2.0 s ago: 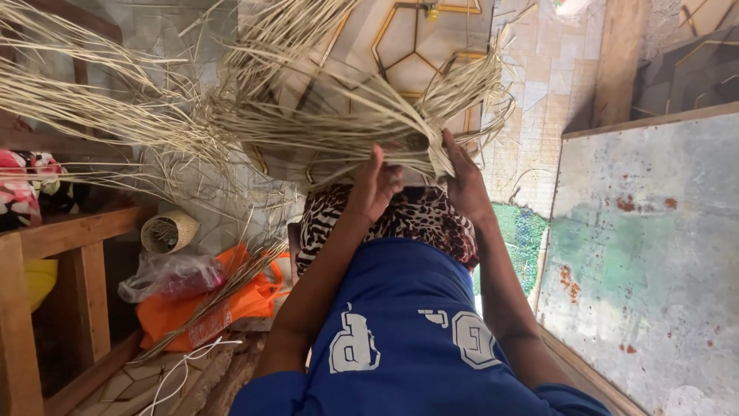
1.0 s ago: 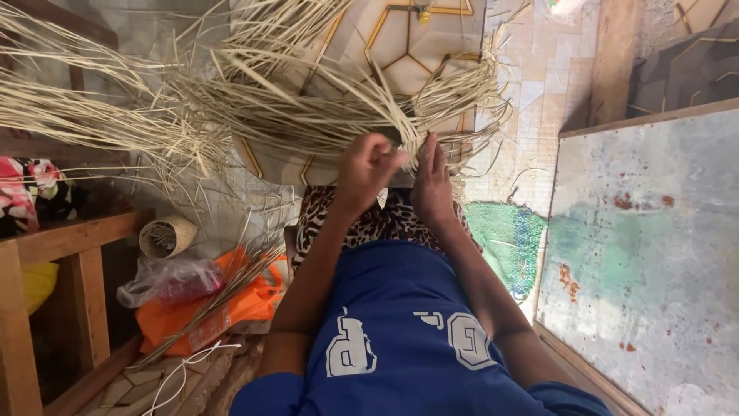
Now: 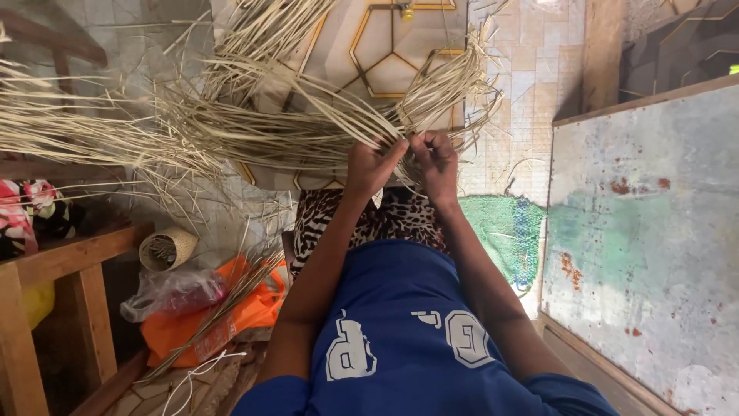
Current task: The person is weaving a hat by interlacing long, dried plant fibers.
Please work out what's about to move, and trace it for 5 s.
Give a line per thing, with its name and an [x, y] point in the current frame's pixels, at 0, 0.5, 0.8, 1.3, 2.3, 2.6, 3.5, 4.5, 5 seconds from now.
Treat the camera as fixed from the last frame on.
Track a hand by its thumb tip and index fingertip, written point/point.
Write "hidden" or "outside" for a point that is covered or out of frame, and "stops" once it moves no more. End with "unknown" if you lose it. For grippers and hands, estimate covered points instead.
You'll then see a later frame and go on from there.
partly woven straw hat with long loose fibers: [402, 134] [407, 135] [407, 135] [410, 143] [393, 147] [391, 147] [394, 152] [405, 151] [407, 151]
left hand: [400, 140]/[396, 152] [405, 144]/[406, 151] [411, 141]/[412, 141] [395, 155]/[384, 173] [385, 159]/[384, 171] [382, 160]/[377, 180] [376, 152]/[384, 155] [393, 157]/[395, 165] [393, 157]/[397, 151]
right hand: [412, 138]/[414, 143] [424, 140]/[423, 146] [423, 140]/[420, 145] [355, 200]/[354, 194] [399, 157]/[394, 149] [367, 154]/[359, 151] [400, 185]/[400, 180] [408, 178]/[411, 177] [406, 170]/[405, 183]

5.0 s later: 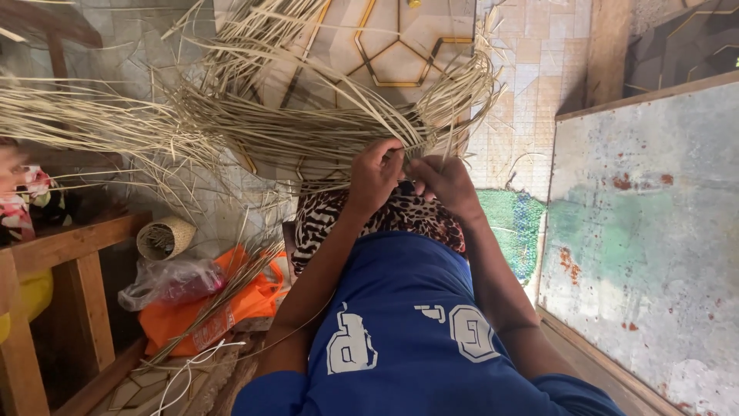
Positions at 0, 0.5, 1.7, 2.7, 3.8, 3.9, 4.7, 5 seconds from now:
left hand: [400, 149]/[403, 142] [401, 150]/[406, 143] [394, 151]/[397, 152] [392, 143]/[398, 140] [399, 149]/[402, 147] [398, 148]/[403, 149] [398, 145]/[399, 163] [388, 139]/[395, 144]
right hand: [413, 163]/[410, 176] [413, 145]/[407, 142] [406, 158]/[404, 154] [406, 157]/[408, 155] [399, 146]/[398, 136] [398, 151]/[398, 133] [408, 171]/[426, 172] [409, 162]/[418, 157]

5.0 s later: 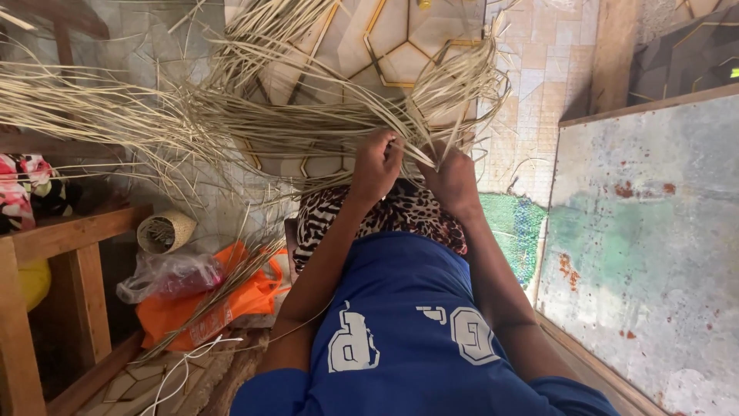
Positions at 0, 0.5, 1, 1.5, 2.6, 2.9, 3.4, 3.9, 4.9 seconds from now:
left hand: [396, 139]/[402, 144] [405, 147]/[405, 156] [401, 150]/[402, 152] [398, 146]/[399, 147] [407, 144]/[411, 156] [408, 151]/[413, 157] [405, 153]/[401, 163] [406, 153]/[400, 165] [415, 156]/[415, 153]
right hand: [415, 162]/[424, 158] [419, 149]/[415, 148] [407, 155]/[405, 140] [425, 167]/[423, 161] [418, 158]/[423, 171] [425, 168]/[423, 168] [415, 160]/[412, 141] [421, 179]/[422, 169] [417, 162]/[415, 155]

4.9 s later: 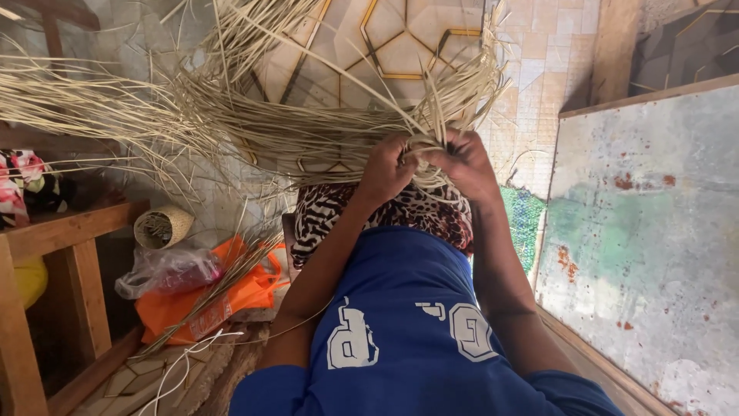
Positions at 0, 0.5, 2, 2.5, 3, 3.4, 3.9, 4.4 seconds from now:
left hand: [416, 153]/[415, 150] [400, 145]/[403, 143] [409, 150]/[407, 157] [410, 140]/[410, 134] [409, 146]/[407, 136] stops
right hand: [418, 158]/[416, 151] [410, 166]/[413, 158] [425, 160]/[431, 149] [422, 156]/[424, 138] [415, 143]/[408, 130] [422, 157]/[423, 148] [441, 172]/[489, 120] [418, 180]/[421, 174]

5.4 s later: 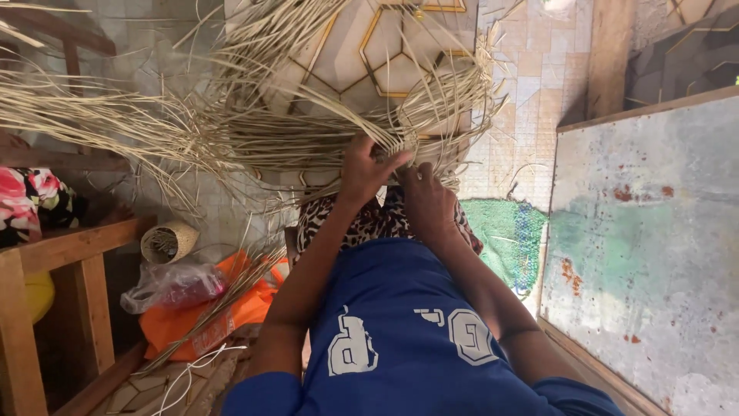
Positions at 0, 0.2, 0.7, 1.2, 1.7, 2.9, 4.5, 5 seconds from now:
partly woven straw hat with long loose fibers: [404, 134] [406, 134] [408, 135] [406, 131] [405, 123] [391, 147] [397, 148] [399, 149]
left hand: [397, 147]/[386, 148] [395, 140]/[385, 166] [396, 151]/[392, 144] [391, 140]/[394, 131] [393, 137]/[401, 142] [370, 156]/[373, 169] [383, 156]/[388, 156] [382, 153]/[389, 157]
right hand: [401, 182]/[413, 178] [404, 183]/[422, 171] [428, 156]/[424, 150] [404, 144]/[404, 135] [368, 162]/[363, 156] [403, 167]/[406, 154] [526, 14]/outside [408, 152]/[402, 121]

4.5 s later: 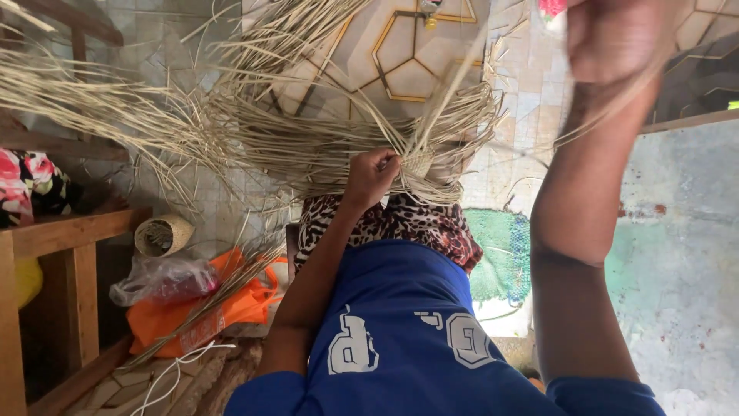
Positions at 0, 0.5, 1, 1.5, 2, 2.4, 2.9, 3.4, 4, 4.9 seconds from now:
right hand: [548, 32]/[527, 1] [423, 159]/[419, 129] [594, 4]/[588, 4] [414, 169]/[415, 152] [405, 161]/[413, 154] [405, 159]/[411, 154] [402, 164]/[408, 158] [412, 151]/[407, 154] [413, 162]/[409, 166] [408, 155]/[409, 156]

